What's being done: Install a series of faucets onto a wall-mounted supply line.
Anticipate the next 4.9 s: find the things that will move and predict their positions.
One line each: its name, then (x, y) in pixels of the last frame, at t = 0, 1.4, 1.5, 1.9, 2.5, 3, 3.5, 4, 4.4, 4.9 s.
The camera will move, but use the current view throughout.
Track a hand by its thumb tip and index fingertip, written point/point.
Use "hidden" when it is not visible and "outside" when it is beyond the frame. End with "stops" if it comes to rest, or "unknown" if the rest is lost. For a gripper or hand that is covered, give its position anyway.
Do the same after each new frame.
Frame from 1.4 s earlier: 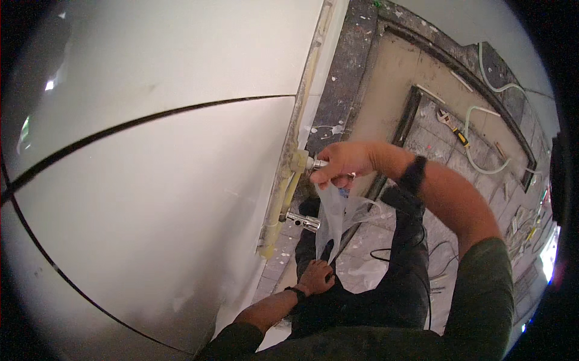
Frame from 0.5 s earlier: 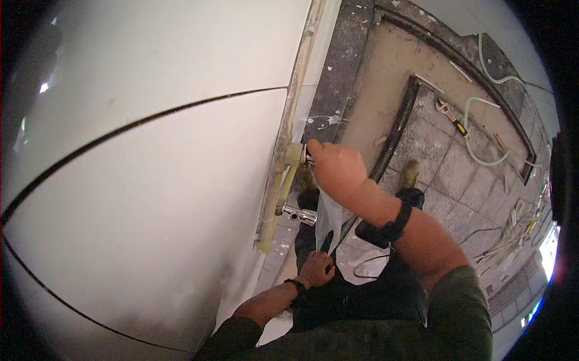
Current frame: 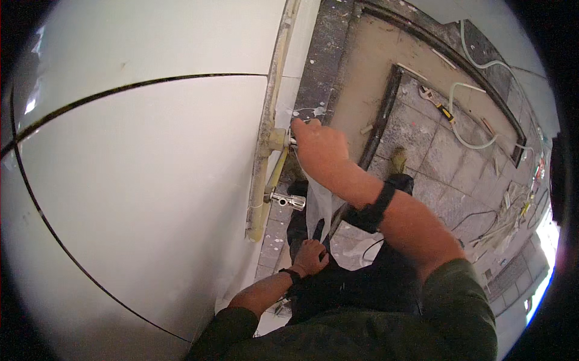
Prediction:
translucent plastic bag of fittings: (319, 206) (325, 193) (330, 187) (413, 195) (480, 74) (427, 49) (378, 26) outside outside (368, 5)
chrome angle faucet: (291, 140) (293, 137) (301, 147) (303, 151) stops
left hand: (327, 256)/(322, 253) (336, 248)/(331, 244) (347, 240)/(344, 236) (444, 196)/(443, 168) unknown
right hand: (304, 142)/(306, 135) (286, 155)/(297, 147) (314, 151)/(318, 135) (438, 190)/(429, 185) (498, 84)/(498, 75) (416, 30)/(414, 21) outside outside outside (361, 12)/(350, 7)

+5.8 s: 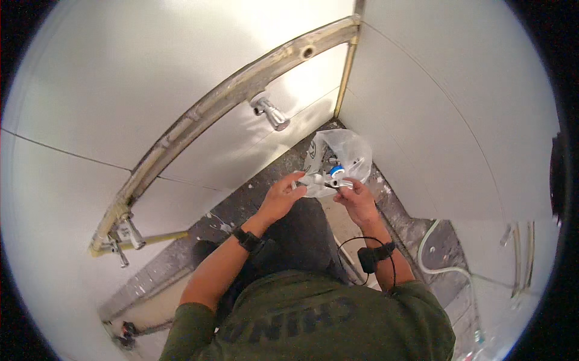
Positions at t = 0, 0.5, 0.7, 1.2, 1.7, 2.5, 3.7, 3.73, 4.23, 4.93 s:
chrome angle faucet: (337, 183) (299, 173) (313, 155) (331, 67) (341, 72) (350, 76) (349, 78) (352, 77) (350, 74) (330, 61)
left hand: (302, 188)/(301, 174) (273, 163)/(291, 169) (296, 142)/(307, 150) (224, 221)/(218, 204) (130, 246)/(124, 241) (134, 243)/(135, 226) (132, 244)/(133, 227) (132, 244)/(132, 227) (132, 243)/(132, 226) (129, 244)/(127, 226)
right hand: (345, 186)/(340, 181) (306, 196)/(313, 179) (312, 178)/(318, 160) (326, 75)/(333, 66) (328, 73)/(333, 61) (338, 62)/(329, 69) (337, 65)/(332, 76) (337, 66)/(334, 75) (341, 53)/(343, 69) (323, 61)/(325, 72)

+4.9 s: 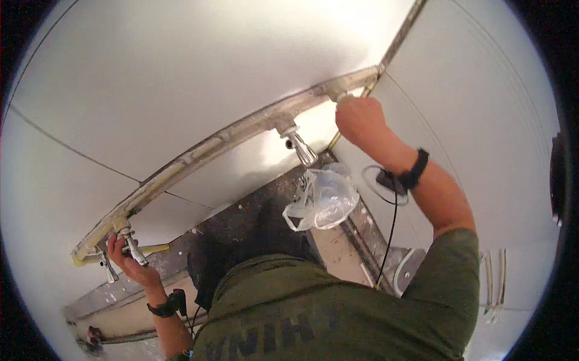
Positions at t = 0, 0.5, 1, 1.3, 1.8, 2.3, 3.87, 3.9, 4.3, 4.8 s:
chrome angle faucet: (345, 101) (355, 116) (349, 111) (348, 106) (353, 113) (350, 111) (355, 114) stops
adjustable wrench with black and yellow handle: hidden hidden hidden hidden hidden hidden (329, 319) (336, 317) (402, 207) (417, 156)
left hand: (124, 259)/(121, 238) (121, 260)/(119, 239) (118, 259)/(115, 237) (121, 258)/(118, 236) (122, 258)/(118, 239) (127, 258)/(118, 239) (109, 255)/(103, 237) (111, 256)/(105, 237) (124, 260)/(118, 236) (133, 258)/(130, 236)
right hand: (349, 105)/(347, 115) (359, 105)/(345, 113) (343, 110)/(350, 113) (337, 112)/(349, 115) (346, 94)/(346, 108) (340, 118)/(352, 120) (319, 300)/(326, 293) (324, 295)/(330, 289) (395, 189)/(400, 188) (397, 117)/(404, 126)

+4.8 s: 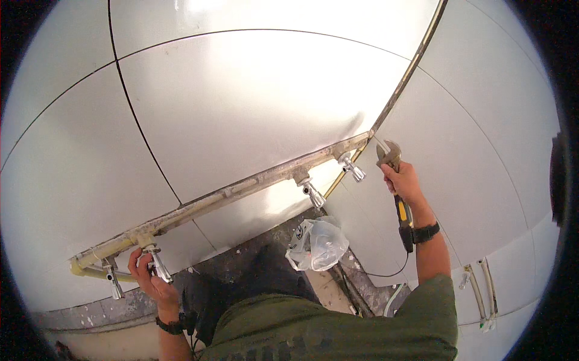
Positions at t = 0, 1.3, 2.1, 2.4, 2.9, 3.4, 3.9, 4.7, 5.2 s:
chrome angle faucet: (352, 168) (352, 168) (351, 168) (369, 170) (360, 171) (354, 169) stops
adjustable wrench with black and yellow handle: (398, 197) (318, 212) (315, 204) (329, 188) (318, 182) (385, 131) (412, 140) (339, 192) (402, 161)
left hand: (151, 275)/(148, 255) (303, 262)/(299, 242) (296, 251)/(284, 232) (301, 230)/(299, 202) (289, 205)/(282, 186) (392, 117)/(392, 87) (264, 256)/(256, 238) (311, 231)/(305, 229) (286, 244)/(277, 226)
right hand: (383, 169)/(387, 176) (321, 188)/(324, 181) (329, 183)/(328, 174) (328, 189)/(327, 182) (332, 190)/(339, 179) (376, 121)/(376, 126) (401, 130)/(401, 134) (334, 186)/(329, 196) (381, 152)/(385, 165)

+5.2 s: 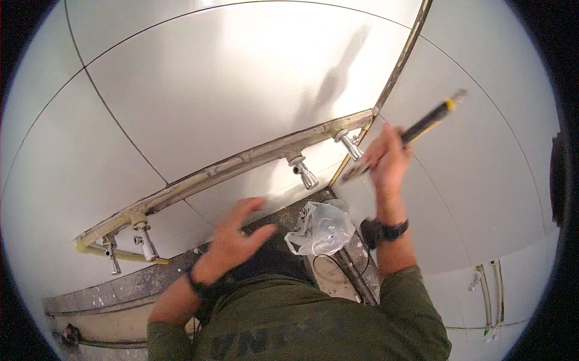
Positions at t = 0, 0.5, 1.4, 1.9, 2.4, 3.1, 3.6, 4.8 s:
adjustable wrench with black and yellow handle: (404, 139) (310, 190) (317, 193) (312, 191) (314, 193) (313, 191) (316, 190) (304, 250)
left hand: (269, 225)/(261, 206) (185, 249)/(184, 242) (304, 234)/(300, 214) (301, 222)/(298, 205) (304, 222)/(300, 205) (304, 221)/(301, 204) (306, 222)/(303, 204) (300, 236)/(301, 218)
right hand: (379, 127)/(384, 143) (317, 178)/(324, 172) (343, 175)/(340, 166) (339, 168)/(328, 164) (337, 170)/(326, 164) (335, 168)/(322, 161) (336, 168)/(323, 163) (301, 234)/(295, 239)

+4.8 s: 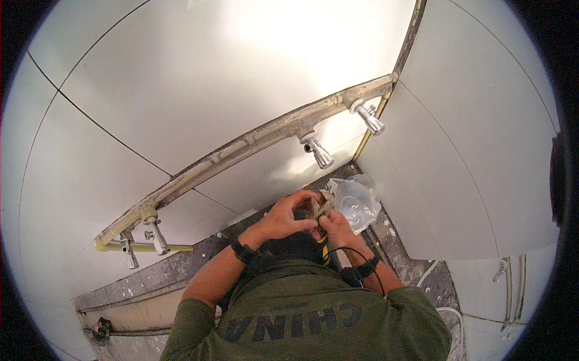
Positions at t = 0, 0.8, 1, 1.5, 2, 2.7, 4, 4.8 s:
adjustable wrench with black and yellow handle: (322, 233) (318, 235) (319, 236) (334, 221) (341, 176) (334, 169) (323, 228) (321, 233)
left hand: (316, 219)/(317, 198) (307, 227)/(309, 202) (308, 227)/(308, 203) (313, 217)/(310, 190) (300, 234)/(299, 220) (323, 209)/(315, 197) (327, 202)/(325, 178) (310, 229)/(313, 203)
right hand: (319, 216)/(313, 221) (312, 218)/(307, 221) (313, 218)/(308, 223) (321, 206)/(325, 209) (336, 147)/(342, 157) (354, 142)/(339, 150) (327, 208)/(317, 216) (316, 221)/(309, 225)

